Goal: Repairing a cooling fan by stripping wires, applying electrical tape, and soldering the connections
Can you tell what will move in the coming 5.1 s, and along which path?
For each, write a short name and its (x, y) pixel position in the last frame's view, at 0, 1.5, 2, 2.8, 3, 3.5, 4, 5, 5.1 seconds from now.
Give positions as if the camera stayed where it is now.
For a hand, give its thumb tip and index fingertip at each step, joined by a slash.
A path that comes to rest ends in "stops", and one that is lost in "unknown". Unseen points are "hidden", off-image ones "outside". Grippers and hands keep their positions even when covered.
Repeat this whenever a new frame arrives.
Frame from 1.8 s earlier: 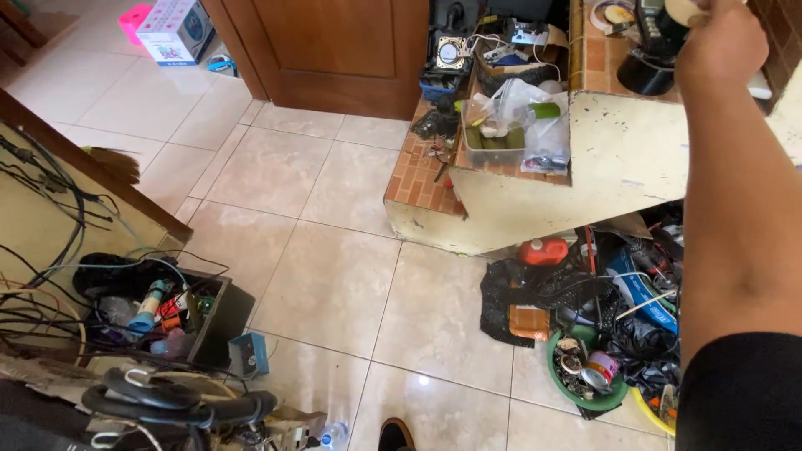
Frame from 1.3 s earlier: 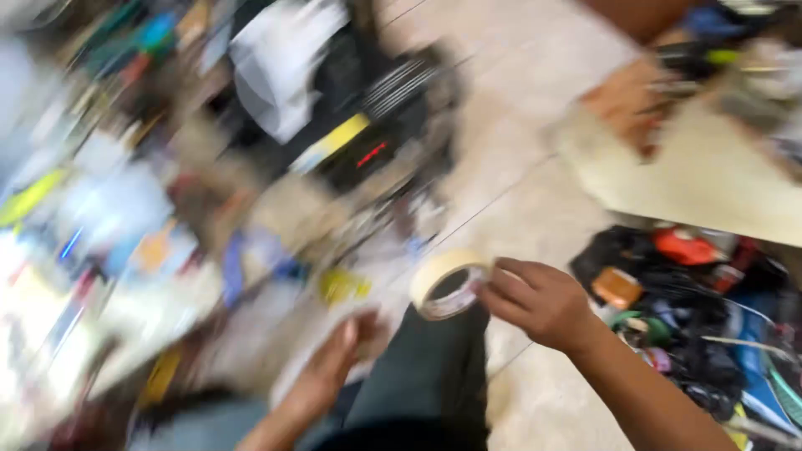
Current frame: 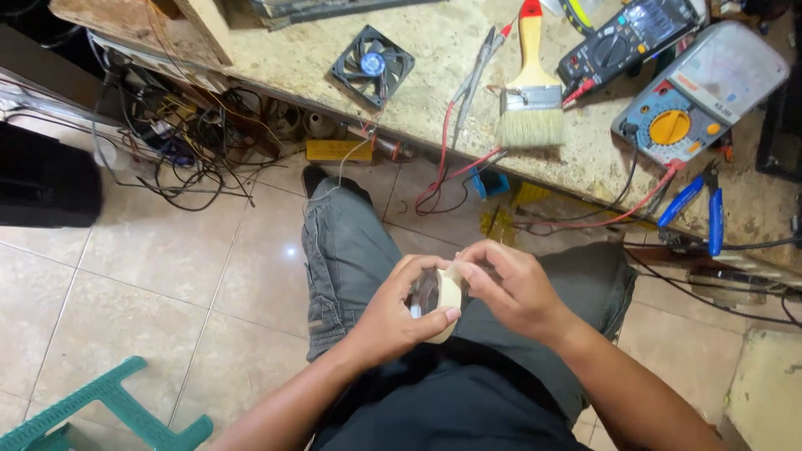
masking tape roll: (437, 302) (450, 276) (454, 257) (509, 142) (528, 74) (527, 83) stops
small piece of masking tape: hidden hidden hidden (584, 192) (599, 182) (553, 195) (411, 201) (408, 157) (395, 149)
thin white wire: (341, 169) (341, 169) (341, 169) (341, 169) (341, 169) (341, 169) (341, 169) (305, 190) (301, 195)
left hand: (455, 315)/(447, 266) (465, 281)/(470, 262) (481, 263)/(476, 260) (532, 139)/(539, 138) (575, 87)/(590, 88) (534, 147)/(526, 111) (401, 199)/(397, 190) (366, 143)/(353, 118) (365, 143)/(358, 123)
right hand: (460, 269)/(460, 273) (478, 276)/(477, 261) (485, 267)/(484, 251) (594, 212)/(593, 197) (598, 202)/(608, 183) (550, 196)/(591, 162) (423, 205)/(421, 175) (416, 164)/(418, 161) (403, 154)/(407, 151)

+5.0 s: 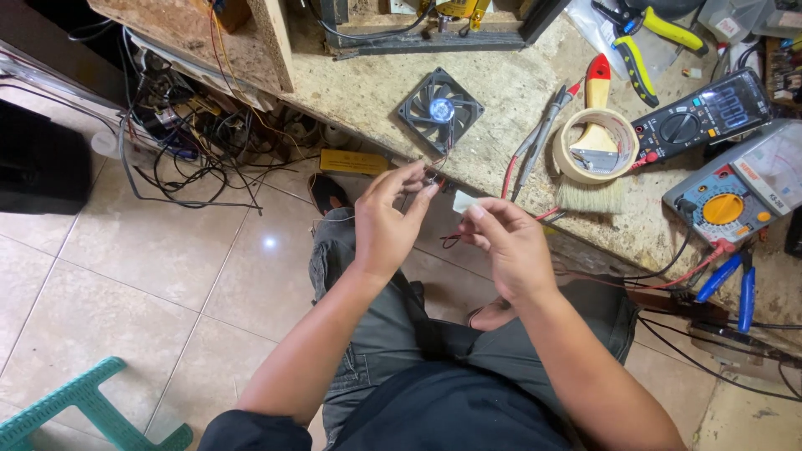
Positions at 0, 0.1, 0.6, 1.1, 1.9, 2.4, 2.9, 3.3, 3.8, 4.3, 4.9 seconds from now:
small piece of masking tape: (464, 202) (453, 192) (440, 176) (429, 175) (437, 180) (445, 187) (433, 184) (426, 187) stops
left hand: (432, 188)/(423, 163) (428, 186)/(423, 165) (425, 193)/(417, 166) (428, 191)/(423, 168) (427, 187)/(427, 173) (424, 195)/(440, 178) (426, 192)/(435, 180) (420, 193)/(424, 179) (421, 191)/(423, 185) (429, 196)/(425, 187) (420, 192)/(413, 184)
right hand: (473, 210)/(473, 206) (462, 199)/(464, 195) (447, 181)/(448, 180) (436, 184)/(438, 182) (441, 188)/(444, 186) (444, 192)/(441, 183) (449, 200)/(435, 185) (433, 175)/(422, 177) (429, 171)/(425, 174) (428, 169)/(422, 174) (437, 190)/(442, 183)

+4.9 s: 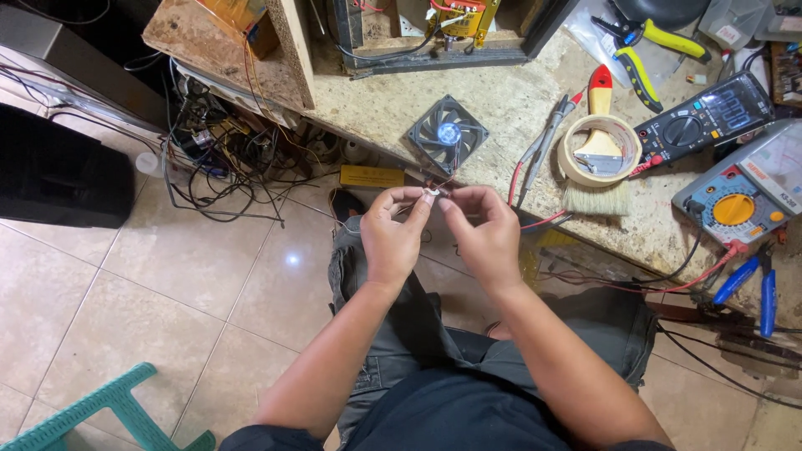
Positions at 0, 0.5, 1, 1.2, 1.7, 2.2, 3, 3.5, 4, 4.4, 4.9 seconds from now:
thin white wire: (350, 229) (348, 230) (347, 230) (348, 230) (351, 230) (355, 229) (420, 198) (425, 192) (428, 192) (427, 183) (366, 190)
left hand: (430, 198)/(423, 191) (424, 201)/(410, 189) (414, 205)/(408, 197) (424, 203)/(428, 199) (433, 200)/(431, 194) (436, 203)/(435, 197) (422, 203)/(411, 185) (430, 199)/(424, 188) (429, 192)/(429, 188) (426, 188)/(425, 182) (311, 233)/(318, 232)
right hand: (446, 195)/(451, 189) (433, 191)/(437, 183) (439, 184)/(458, 179) (437, 183)/(458, 177) (445, 186)/(458, 181) (448, 190)/(459, 177) (436, 196)/(435, 194) (439, 195)/(431, 188) (444, 185)/(440, 185) (443, 183)/(438, 184) (447, 151)/(447, 149)

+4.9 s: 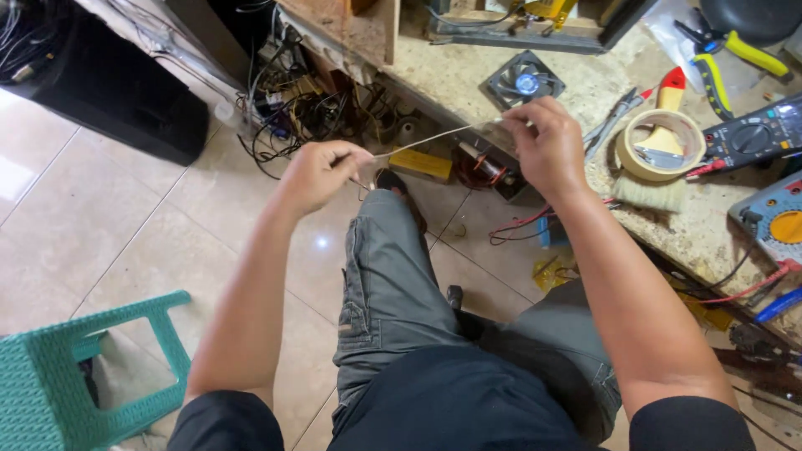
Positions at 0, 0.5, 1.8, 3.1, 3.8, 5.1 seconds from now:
thin white wire: (424, 140) (381, 136) (427, 201) (449, 187) (440, 184) (494, 166)
blue-handled cutters: (782, 304) (782, 304) outside (396, 265) (418, 259) (461, 287)
left hand: (369, 164)/(375, 165) (285, 172)/(291, 170) (337, 233)/(338, 242) (357, 246)/(362, 244) (345, 247)/(350, 243) (85, 7)/(91, 20)
right hand: (505, 122)/(505, 119) (513, 119)/(512, 110) (775, 335)/(790, 340) (398, 278)/(397, 296) (420, 261)/(421, 284) (458, 278)/(456, 297)

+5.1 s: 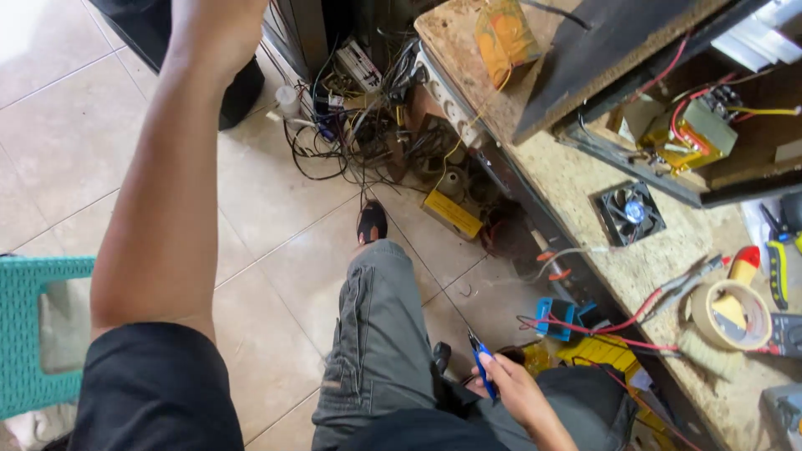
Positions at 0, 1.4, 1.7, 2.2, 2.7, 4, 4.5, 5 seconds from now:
thin white wire: (551, 261) (518, 247) (568, 258) (644, 281) (634, 298) (696, 353) (679, 363) (710, 370)
blue-handled cutters: (482, 363) outside outside outside stops
black digital multimeter: (784, 336) (784, 336) (784, 336) (784, 336) outside outside stops
left hand: outside (489, 274)/(488, 267) (534, 247)/(527, 248) (659, 248)/(651, 240) (650, 274)/(651, 269) (701, 360)/(707, 355) (696, 369)/(710, 351) (709, 379)/(728, 362)
right hand: (483, 355)/(473, 371) outside outside outside outside outside (796, 397)/outside outside

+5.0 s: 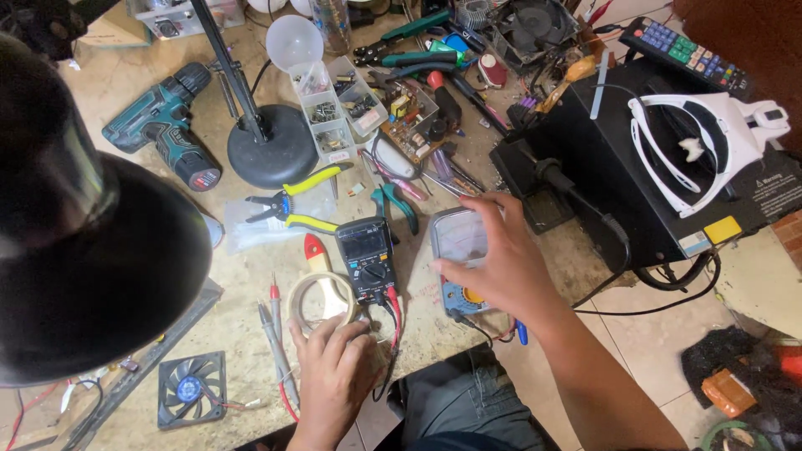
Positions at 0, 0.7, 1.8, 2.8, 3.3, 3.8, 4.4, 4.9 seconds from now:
thin white wire: (381, 341) (378, 343) (378, 347) hidden hidden hidden hidden (341, 449)
brown circuit board: (411, 116) (418, 109) (418, 60) (426, 60) (426, 60) (426, 60) (426, 60) hidden
clear plastic compartment box: (357, 98) (357, 98) (357, 98) outside (793, 195) hidden hidden hidden
left hand: (382, 359)/(368, 340) (366, 356)/(369, 343) (369, 357)/(368, 346) (365, 351)/(355, 349) (360, 359)/(352, 360) (362, 369)/(355, 365) (333, 410)/(326, 405) outside
right hand: (439, 268)/(462, 205) (432, 146)/(399, 102) (439, 84)/(413, 37) outside outside (565, 90)/(571, 83) (445, 109)/(450, 114) (467, 67)/(473, 61)

